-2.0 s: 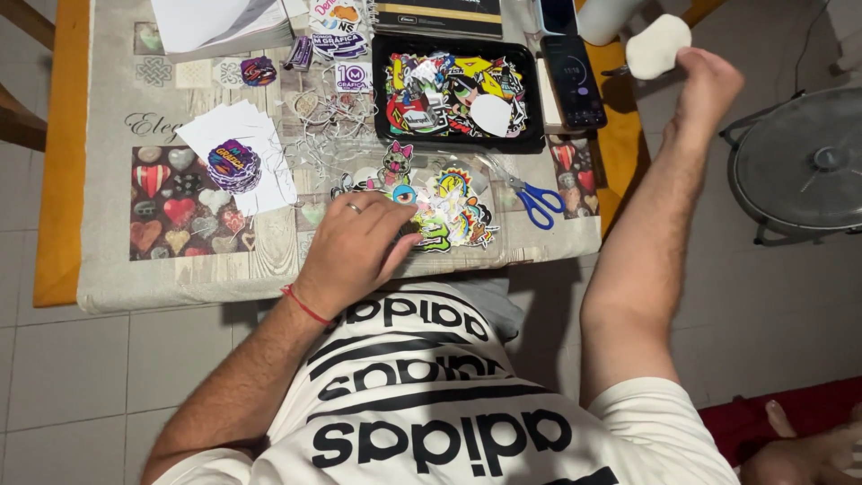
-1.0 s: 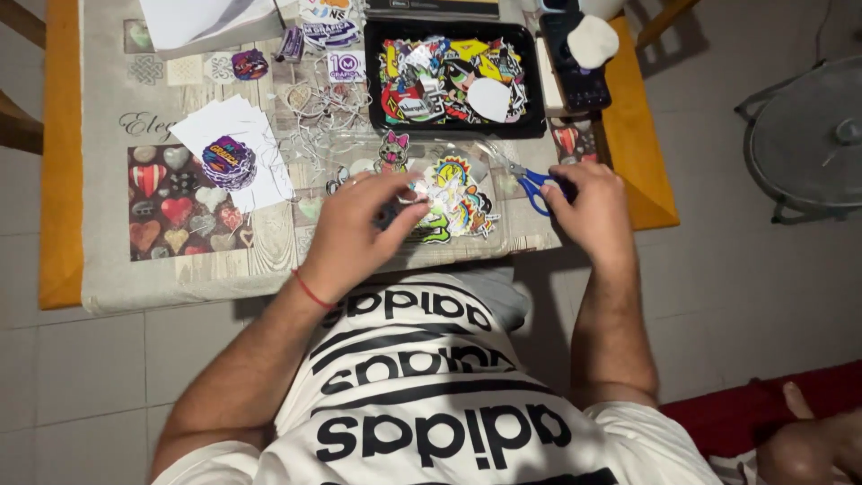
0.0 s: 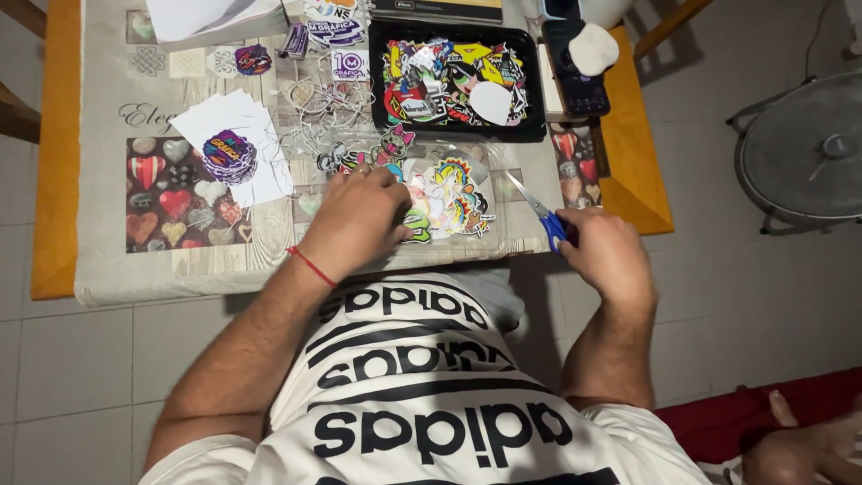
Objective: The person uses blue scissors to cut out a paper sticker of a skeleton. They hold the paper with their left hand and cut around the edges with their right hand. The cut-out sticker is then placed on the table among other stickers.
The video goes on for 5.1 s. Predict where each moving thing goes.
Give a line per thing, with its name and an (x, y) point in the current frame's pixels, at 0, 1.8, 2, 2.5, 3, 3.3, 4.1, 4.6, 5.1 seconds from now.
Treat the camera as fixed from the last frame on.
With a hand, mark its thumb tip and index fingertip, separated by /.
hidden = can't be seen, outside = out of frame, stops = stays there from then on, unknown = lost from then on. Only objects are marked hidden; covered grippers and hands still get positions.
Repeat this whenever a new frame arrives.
blue-handled scissors: (541, 216) (556, 168) (574, 166) (586, 163) (587, 159) (583, 158) (582, 160) (570, 174) (515, 202)
skeleton sticker: hidden (497, 180) (520, 163) (530, 159) (528, 157) (528, 155) (526, 156) (506, 186) (465, 215)
left hand: (405, 237)/(405, 209) (522, 234)/(527, 228) (546, 233)/(551, 228) (537, 249)/(539, 252) (483, 294)/(479, 301) (546, 346)/(537, 355) (520, 335)/(536, 326) (436, 235)/(457, 202) (461, 236)/(426, 210)
right hand: (562, 248)/(558, 218) (508, 187)/(535, 163) (528, 175)/(560, 156) (538, 170)/(568, 155) (536, 169)/(566, 152) (533, 170)/(564, 152) (534, 170)/(557, 155) (518, 193)/(541, 170) (472, 225)/(493, 196)

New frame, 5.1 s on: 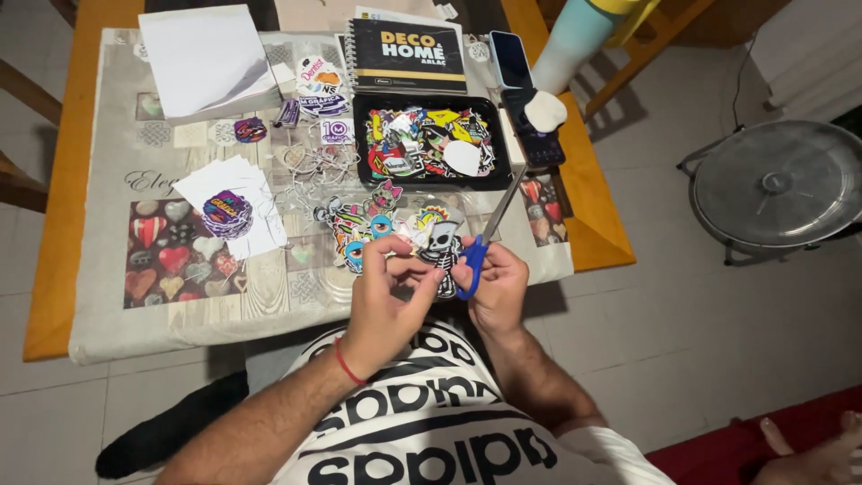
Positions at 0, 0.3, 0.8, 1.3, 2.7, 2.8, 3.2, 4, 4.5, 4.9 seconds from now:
blue-handled scissors: (483, 240) (472, 255) (467, 259) (453, 294) (440, 302) stops
skeleton sticker: (442, 256) (430, 245) (431, 244) (401, 227) (407, 239) (407, 239) (410, 234) (426, 231) (432, 234) (436, 236)
left hand: (439, 274)/(406, 252) (432, 270)/(394, 256) (435, 274)/(440, 263) (414, 266)/(411, 242) (419, 272)/(418, 250) (419, 272)/(418, 250) (419, 270)/(414, 249) (416, 267)/(417, 253) (415, 269)/(419, 257) (424, 275)/(424, 263)
right hand: (449, 266)/(467, 239) (437, 286)/(453, 254) (435, 286)/(450, 255) (427, 327)/(433, 280) (438, 337)/(423, 330) (437, 337)/(423, 330) (434, 335)/(422, 325) (433, 335)/(420, 299) (432, 338)/(413, 308) (439, 340)/(422, 336)

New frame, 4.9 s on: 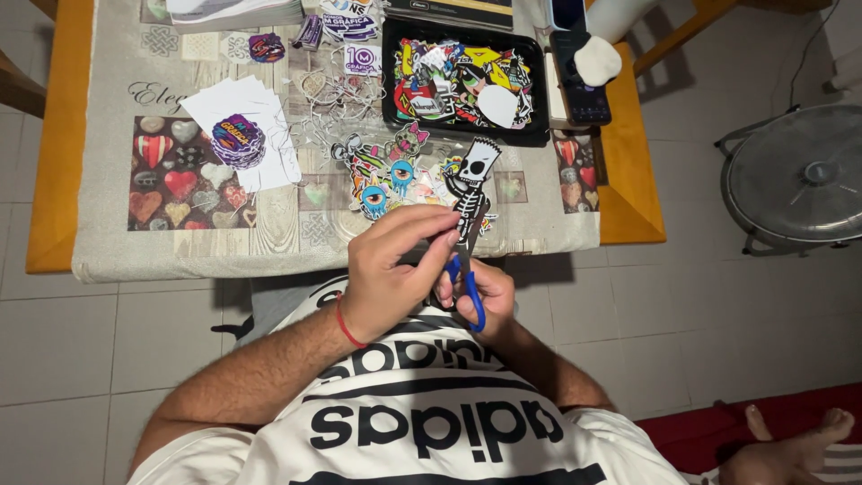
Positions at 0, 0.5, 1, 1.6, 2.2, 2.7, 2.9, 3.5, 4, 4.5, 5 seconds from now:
skeleton sticker: (470, 189) (473, 192) (471, 192) (470, 194) (461, 191) (462, 215) (460, 216) (457, 213) (453, 231) (455, 238) (455, 218)
left hand: (451, 230)/(454, 217) (448, 229)/(455, 217) (454, 230)/(456, 216) (456, 233)/(459, 220) (455, 219)/(438, 207) (461, 234)/(428, 199) (461, 236)/(431, 201) (458, 234)/(437, 194) (468, 247)/(459, 209) (475, 252)/(467, 217) (457, 241)/(448, 212)
right hand: (458, 300)/(439, 294) (457, 299)/(441, 295) (455, 296)/(441, 295) (454, 295)/(443, 297) (446, 295)/(435, 286) (465, 310)/(439, 292) (465, 308)/(441, 293) (455, 306)/(439, 300) (459, 303)/(443, 299) (463, 303)/(456, 308) (457, 301)/(440, 297)

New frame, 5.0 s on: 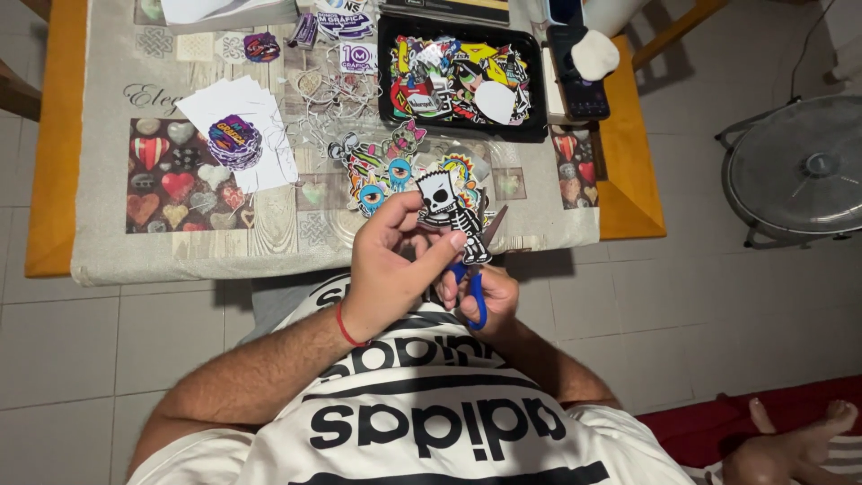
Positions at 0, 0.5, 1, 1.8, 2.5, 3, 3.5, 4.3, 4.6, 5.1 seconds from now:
skeleton sticker: (451, 217) (459, 210) (462, 218) (456, 214) (460, 210) (453, 217) (471, 227) (470, 231) stops
left hand: (454, 239)/(445, 210) (449, 230)/(435, 196) (453, 236)/(426, 175) (447, 231)/(423, 175) (446, 225)/(423, 173) (445, 220)/(445, 231) (465, 232)/(462, 250) (464, 238)/(462, 254) (463, 234)/(462, 252) (465, 245)/(458, 262)
right hand: (454, 300)/(439, 296) (451, 303)/(440, 302) (460, 305)/(438, 296) (447, 299)/(438, 297) (443, 298)/(440, 302) (447, 301)/(442, 301) (465, 305)/(445, 291) (464, 304)/(444, 289) (468, 311)/(448, 295) (469, 315)/(467, 312)

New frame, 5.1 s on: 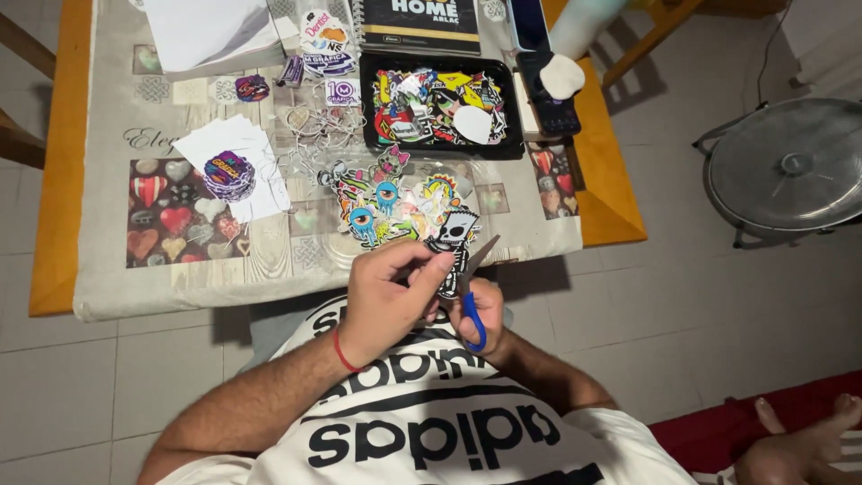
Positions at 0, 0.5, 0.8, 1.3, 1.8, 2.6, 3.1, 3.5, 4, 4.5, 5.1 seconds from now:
blue-handled scissors: (466, 290) (464, 287) (463, 286) (460, 283) (451, 281) (450, 286) (452, 284) (448, 285) (451, 282) (460, 285) (463, 285)
left hand: (446, 258)/(441, 275) (443, 258)/(438, 275) (443, 257)/(441, 273) (430, 248)/(429, 263) (435, 243)/(432, 253) (432, 240)/(431, 251) (436, 245)/(433, 255) (432, 246)/(430, 255) (432, 251)/(428, 256) (436, 256)/(430, 265) (439, 259)/(432, 267)
right hand: (454, 325)/(453, 323) (456, 326)/(450, 325) (454, 321)/(437, 314) (452, 317)/(436, 315) (440, 317)/(432, 318) (445, 323)/(422, 302) (450, 326)/(435, 315) (444, 323)/(429, 309) (447, 322)/(434, 314) (461, 317)/(432, 312) (461, 318)/(441, 310)

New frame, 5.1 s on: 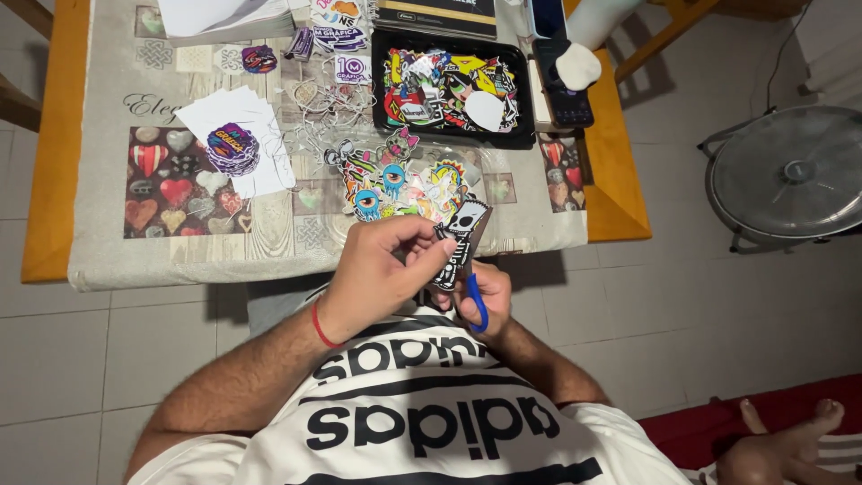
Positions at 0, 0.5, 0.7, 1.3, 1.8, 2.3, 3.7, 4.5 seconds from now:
skeleton sticker: (455, 242) (453, 241) (453, 240) (462, 253) (467, 261) (477, 263) (449, 259) (464, 257)
left hand: (447, 244)/(440, 252) (446, 246)/(440, 254) (448, 245)/(444, 239) (454, 236)/(454, 241) (459, 245)/(459, 248) (464, 252)/(458, 260) (450, 238)/(448, 236) (456, 244)/(456, 249)

